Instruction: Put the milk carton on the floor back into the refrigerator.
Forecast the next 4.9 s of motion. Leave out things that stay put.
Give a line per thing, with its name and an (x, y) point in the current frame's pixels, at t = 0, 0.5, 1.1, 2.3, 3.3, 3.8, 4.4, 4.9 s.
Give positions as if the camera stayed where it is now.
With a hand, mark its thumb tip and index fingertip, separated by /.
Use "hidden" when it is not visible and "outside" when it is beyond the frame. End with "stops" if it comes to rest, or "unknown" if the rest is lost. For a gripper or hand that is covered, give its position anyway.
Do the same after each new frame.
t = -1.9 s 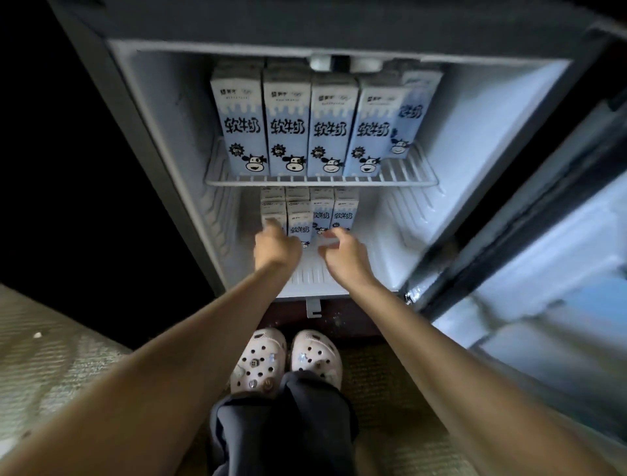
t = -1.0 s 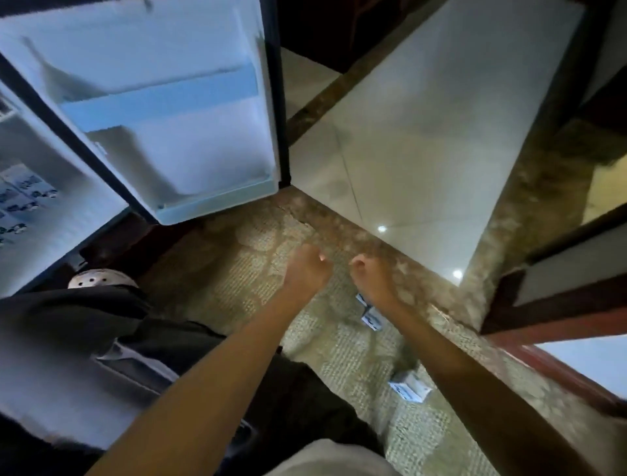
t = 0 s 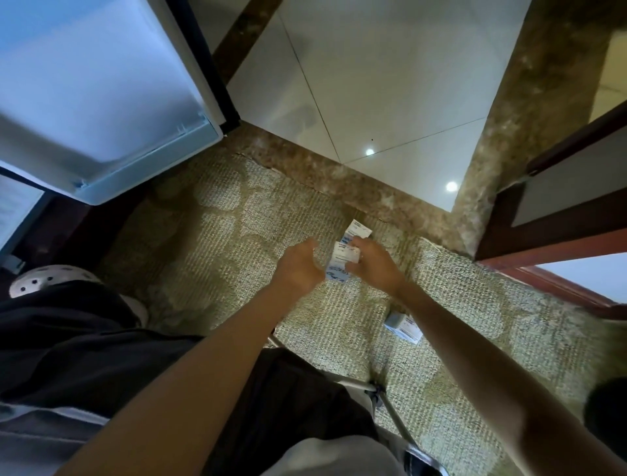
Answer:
blue and white milk carton: (342, 261) (325, 256) (313, 259) outside outside outside outside outside
blue and white milk carton: (356, 234) (352, 238) (348, 243) outside outside outside outside outside
left hand: (319, 272)/(317, 240) (312, 267)/(309, 250) (301, 267)/(297, 252) outside outside outside outside outside
right hand: (347, 264)/(348, 251) (344, 250)/(339, 239) (349, 247)/(357, 231) outside outside outside outside outside

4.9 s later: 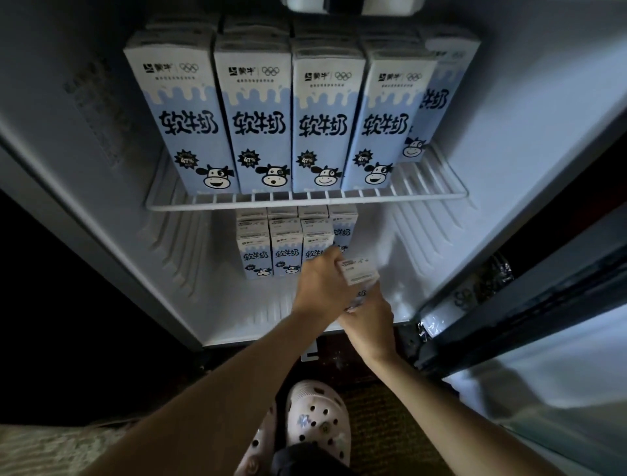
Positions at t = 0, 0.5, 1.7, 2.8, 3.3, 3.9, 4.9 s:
blue and white milk carton: (359, 280) (352, 249) (348, 244) hidden hidden hidden (351, 247)
left hand: (366, 280)/(345, 268) (306, 286)/(320, 258) (308, 275)/(323, 230) unknown
right hand: (326, 301)/(348, 282) (335, 264)/(351, 250) (348, 270)/(357, 257) unknown

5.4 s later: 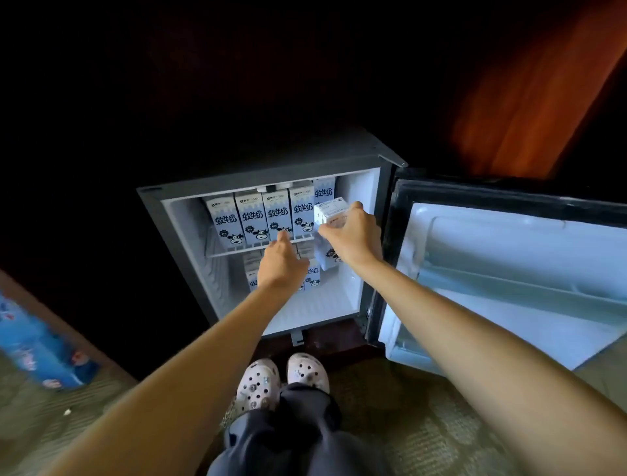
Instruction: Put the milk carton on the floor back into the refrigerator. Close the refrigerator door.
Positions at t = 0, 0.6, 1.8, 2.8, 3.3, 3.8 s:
blue and white milk carton: (330, 229) (325, 201) (326, 203) (330, 207) stops
mini refrigerator door: (509, 280) (509, 280) (509, 280) (483, 287) (481, 309) (400, 368)
left hand: (298, 261)/(292, 236) (297, 229)/(302, 214) (295, 231)/(300, 221) (534, 217)/(530, 190) (530, 253)/(519, 220) (439, 297)/(449, 269)
right hand: (322, 224)/(341, 218) (323, 194)/(338, 192) (334, 224)/(339, 217) (597, 210)/(611, 181) (626, 235)/(625, 232) (548, 339)/(478, 295)

